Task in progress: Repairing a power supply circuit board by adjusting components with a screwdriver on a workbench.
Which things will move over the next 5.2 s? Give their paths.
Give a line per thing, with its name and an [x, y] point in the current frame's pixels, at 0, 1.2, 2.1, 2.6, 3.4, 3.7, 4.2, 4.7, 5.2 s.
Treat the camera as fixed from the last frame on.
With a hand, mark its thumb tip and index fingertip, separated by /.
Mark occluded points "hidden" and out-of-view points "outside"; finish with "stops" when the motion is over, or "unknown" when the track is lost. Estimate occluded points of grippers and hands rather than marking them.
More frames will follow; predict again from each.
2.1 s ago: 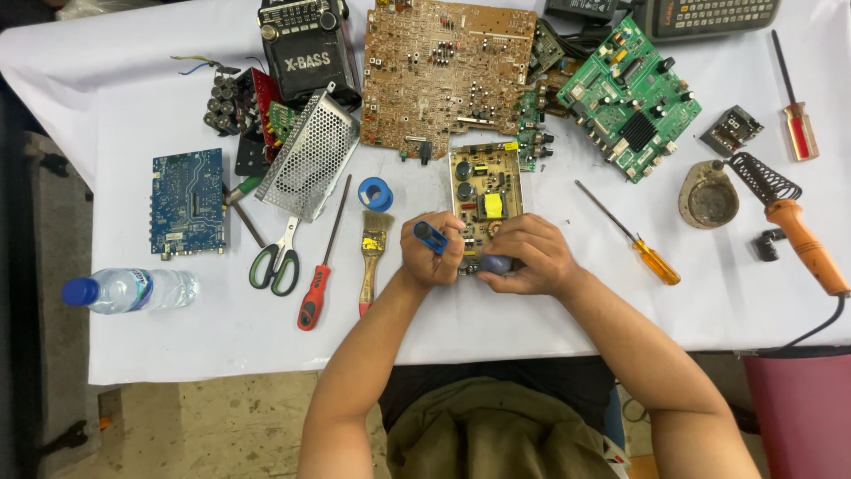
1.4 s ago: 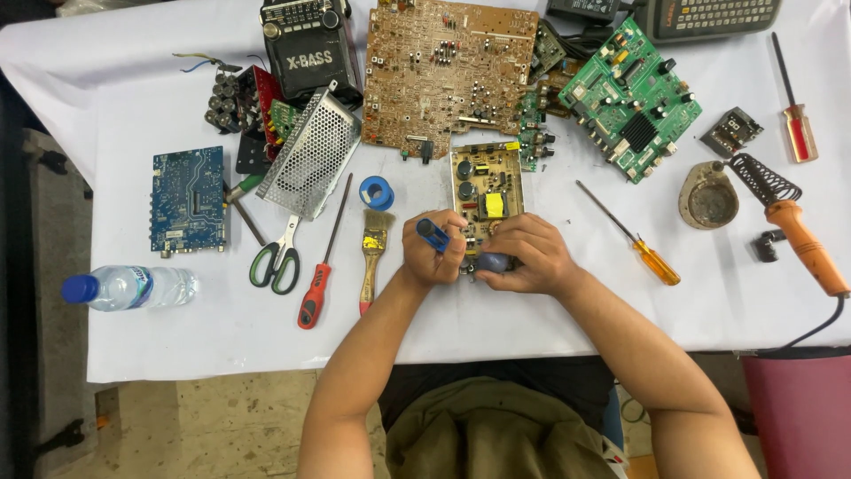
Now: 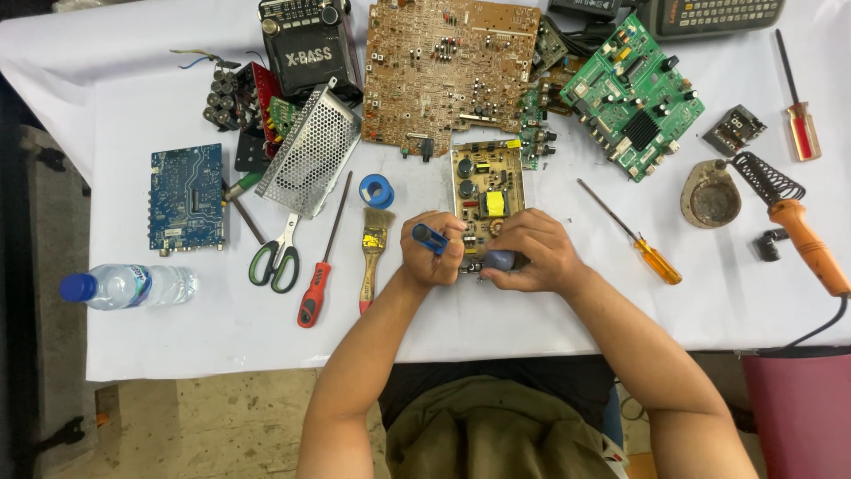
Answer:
blue-handled pliers: [432, 241] [462, 240] [461, 241] [465, 234] [426, 196] [413, 209] [415, 210] [419, 220] [419, 223]
left hand: [461, 244]/[466, 230] [456, 229]/[486, 265] [471, 248]/[487, 240] [488, 240]/[489, 227] [439, 194]/[451, 183] [414, 201]/[433, 187] [421, 207]/[439, 193] [427, 221]/[445, 203] [426, 225]/[446, 206]

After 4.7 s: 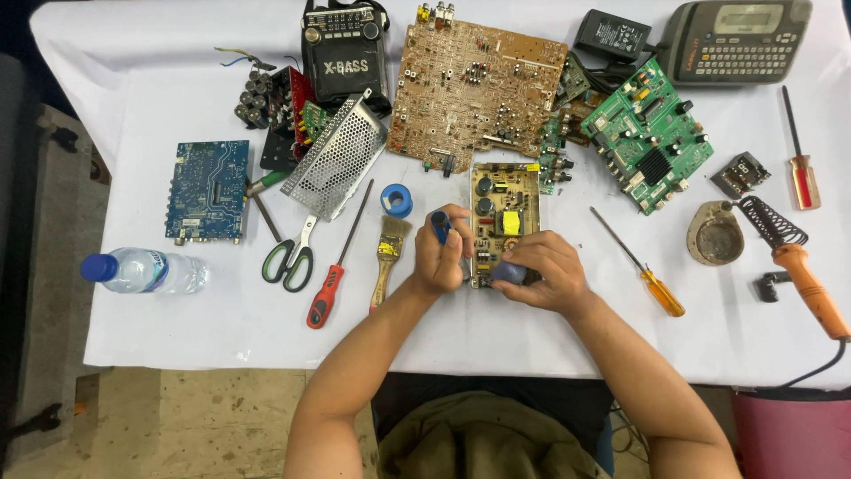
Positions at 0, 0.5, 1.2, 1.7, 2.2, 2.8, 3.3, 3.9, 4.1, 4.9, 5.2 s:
blue-handled pliers: [443, 232] [443, 234] [446, 239] [445, 241] [445, 242] [449, 252] stops
left hand: [452, 233]/[469, 217] [451, 236]/[470, 221] [454, 242]/[472, 224] [455, 243]/[473, 225] [454, 245]/[472, 226] [461, 258]/[477, 236] [459, 263]/[474, 242] [462, 264]/[476, 243] [462, 263]/[476, 242] [455, 260]/[470, 238] [453, 260]/[468, 237]

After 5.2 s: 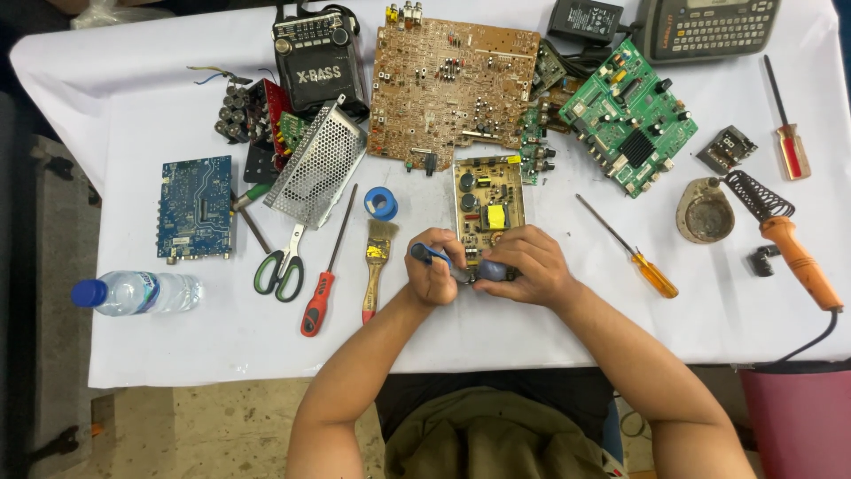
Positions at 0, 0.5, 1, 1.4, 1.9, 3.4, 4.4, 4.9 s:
right hand: [473, 280]/[486, 255] [473, 283]/[486, 258] [472, 282]/[485, 257] [468, 287]/[478, 253] [473, 282]/[469, 261] [492, 280]/[462, 269] [486, 283]/[462, 269] [470, 298]/[470, 267]

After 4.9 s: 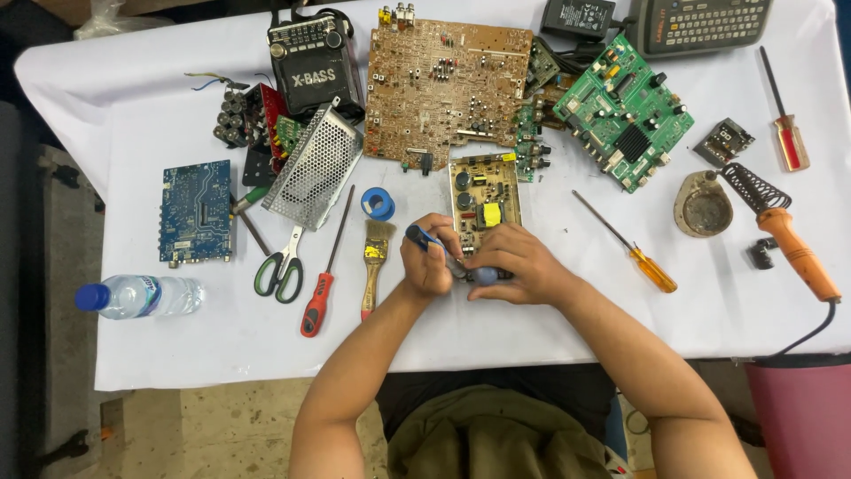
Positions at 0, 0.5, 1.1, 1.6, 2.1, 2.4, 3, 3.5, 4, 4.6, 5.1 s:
blue-handled pliers: [427, 242] [419, 245] [455, 260] [473, 251] [478, 252] [476, 250] [479, 255] [482, 255] [467, 262] [482, 259] [475, 251]
screwdriver with round grey-blue handle: [484, 275] [520, 237] [533, 228] [529, 232] [555, 224] [551, 224] stops
left hand: [434, 245]/[452, 222] [426, 250]/[441, 224] [478, 281]/[480, 250] [494, 270]/[499, 240] [510, 267]/[501, 251] [508, 263]/[499, 250] [504, 269]/[498, 254] [504, 265]/[499, 252] [499, 269]/[493, 260] [509, 270]/[501, 259] [505, 260]/[499, 251]
right hand: [465, 295]/[464, 264] [498, 256]/[515, 221] [512, 239]/[527, 211] [509, 244]/[522, 215] [536, 230]/[549, 206] [531, 231]/[546, 206] [530, 232]/[544, 207] [525, 239]/[538, 213] stops

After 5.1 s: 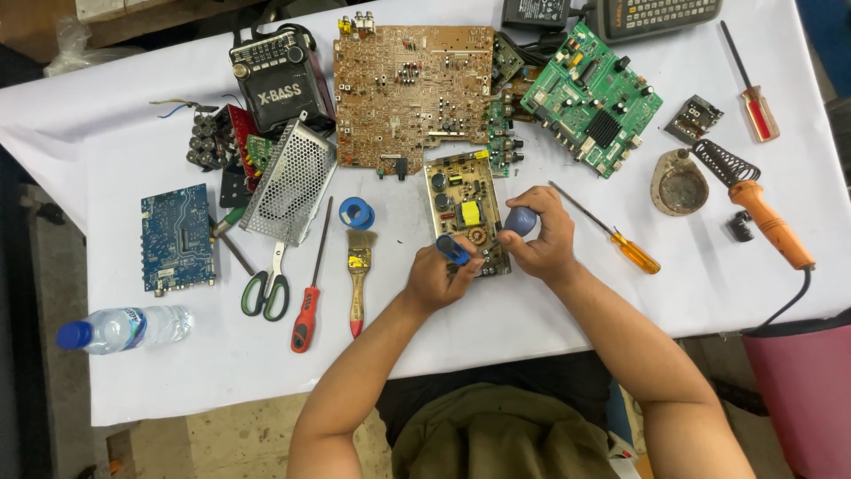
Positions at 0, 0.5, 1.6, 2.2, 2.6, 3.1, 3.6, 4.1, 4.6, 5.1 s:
blue-handled pliers: [453, 250] [445, 247] [436, 253] [442, 254] [459, 254] [455, 266] [480, 259] [482, 259] [486, 255] [487, 270]
screwdriver with round grey-blue handle: [520, 221] [522, 222] [503, 239] [498, 255] [520, 242] [530, 237] [543, 233] [539, 236] stops
left hand: [483, 256]/[477, 247] [472, 257]/[466, 249] [471, 259]/[466, 247] [474, 261]/[469, 249] [490, 261]/[483, 250] [477, 285]/[470, 214] [456, 250]/[513, 234] [488, 255]/[511, 256] [493, 253]/[519, 249] [499, 286]/[528, 270]
right hand: [499, 234]/[511, 206] [501, 233]/[513, 205] [479, 251]/[489, 229] [480, 263]/[480, 251] [503, 245]/[502, 236] [515, 234]/[513, 227] [528, 226]/[524, 221] [523, 229]/[520, 224] [521, 232]/[518, 225] [517, 227]/[515, 222]

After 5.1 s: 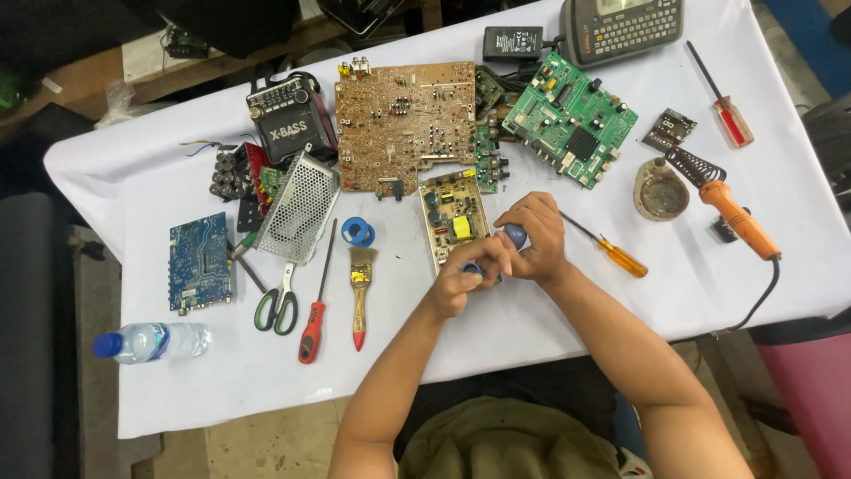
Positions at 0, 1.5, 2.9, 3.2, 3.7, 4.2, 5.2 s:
blue-handled pliers: [472, 271] [428, 225] [426, 256] stops
screwdriver with round grey-blue handle: [513, 236] [497, 246] [476, 263] [471, 266] [465, 258] [474, 262] [493, 245]
left hand: [482, 285]/[511, 271] [435, 219]/[460, 217] [434, 254]/[449, 251] [433, 256]/[448, 252] [430, 254]/[445, 250] [407, 274]/[450, 254] [455, 254]/[439, 253]
right hand: [496, 229]/[496, 226] [480, 247]/[480, 238] [451, 286]/[453, 281] [466, 272]/[444, 272] [462, 273]/[447, 268] [449, 290]/[456, 270] [469, 243]/[478, 252]

